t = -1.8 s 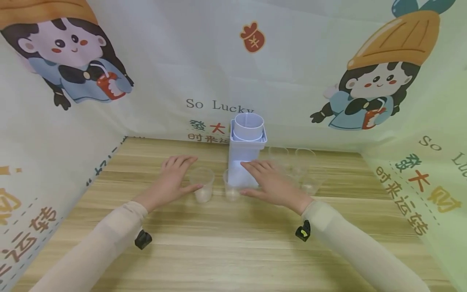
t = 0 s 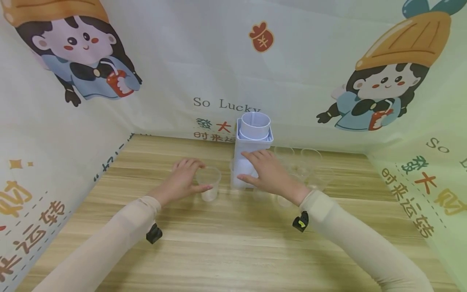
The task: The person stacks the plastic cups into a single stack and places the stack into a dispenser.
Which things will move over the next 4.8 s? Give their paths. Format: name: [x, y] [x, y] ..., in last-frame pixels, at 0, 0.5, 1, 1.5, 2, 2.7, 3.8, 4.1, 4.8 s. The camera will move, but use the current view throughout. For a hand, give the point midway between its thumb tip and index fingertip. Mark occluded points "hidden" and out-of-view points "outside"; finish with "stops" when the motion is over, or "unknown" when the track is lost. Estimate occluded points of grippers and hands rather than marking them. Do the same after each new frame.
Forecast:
translucent plastic cup stack: [209, 184] [209, 184] [211, 185] [216, 186] [223, 188] [227, 191] stops
clear plastic cup: [240, 176] [240, 175] [240, 171] [238, 164] [235, 163] [231, 171] [228, 182] stops
left hand: [205, 174] [205, 174] [208, 174] [213, 176] [219, 178] [221, 181] stops
right hand: [234, 163] [234, 163] [235, 158] [235, 151] [231, 152] [226, 159] [224, 173] stops

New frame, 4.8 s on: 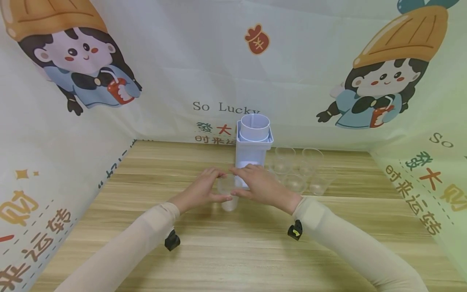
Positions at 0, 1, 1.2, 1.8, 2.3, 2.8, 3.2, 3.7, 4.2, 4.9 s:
clear plastic cup: [263, 192] [263, 192] [263, 192] [263, 192] [263, 187] [264, 187] [263, 187] [263, 187] [264, 185] [265, 179]
right hand: [225, 178] [243, 169] [252, 169] [257, 172] [257, 174] [257, 175] [256, 175] [256, 175] [258, 173] [259, 167]

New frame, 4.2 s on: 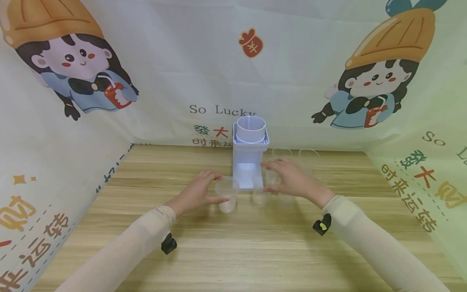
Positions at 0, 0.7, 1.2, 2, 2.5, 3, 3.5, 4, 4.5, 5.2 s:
translucent plastic cup stack: [226, 195] [226, 195] [227, 195] [231, 195] [234, 196] stops
clear plastic cup: [260, 186] [260, 180] [260, 177] [253, 169] [245, 167] [240, 170] [238, 173] [237, 177] [237, 183] [236, 187]
left hand: [221, 185] [221, 185] [222, 185] [225, 185] [227, 185] stops
right hand: [255, 174] [256, 168] [256, 166] [251, 159] [244, 158] [236, 161] [234, 164] [232, 166] [232, 173] [231, 178]

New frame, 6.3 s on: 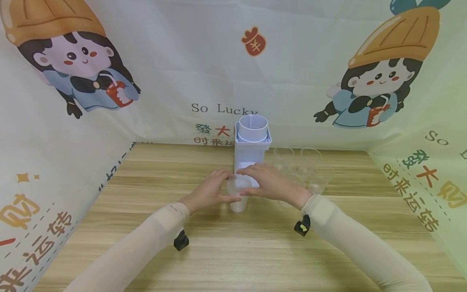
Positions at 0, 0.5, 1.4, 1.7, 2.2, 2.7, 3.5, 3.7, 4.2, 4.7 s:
right hand: [234, 180] [234, 180] [265, 171] [279, 174] [285, 176] [284, 177] [281, 177] stops

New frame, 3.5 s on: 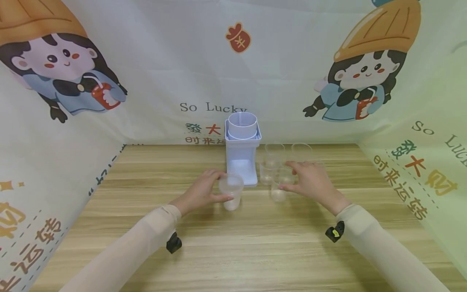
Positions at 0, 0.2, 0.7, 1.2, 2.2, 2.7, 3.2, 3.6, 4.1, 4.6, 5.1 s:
translucent plastic cup stack: [231, 192] [231, 192] [232, 192] [232, 192] [237, 193] [238, 193] [239, 194] stops
clear plastic cup: [280, 185] [279, 185] [278, 184] [275, 182] [267, 173] [263, 169] [251, 168] [245, 170] [243, 175] [242, 181] [242, 184]
left hand: [225, 184] [225, 184] [225, 184] [225, 183] [230, 184] [231, 184] stops
right hand: [273, 173] [272, 173] [272, 173] [270, 171] [262, 161] [258, 155] [249, 155] [243, 157] [240, 164] [239, 173] [238, 176]

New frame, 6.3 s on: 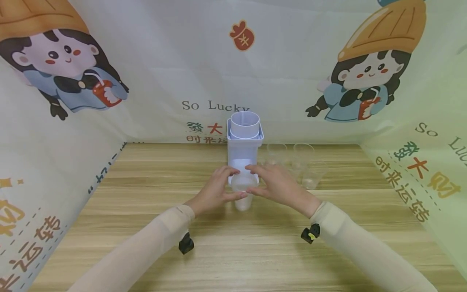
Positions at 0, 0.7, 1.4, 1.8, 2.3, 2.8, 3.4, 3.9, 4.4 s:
right hand: [241, 177] [265, 161] [282, 157] [282, 158] [282, 159] [283, 157] [284, 153] [283, 154] [278, 159]

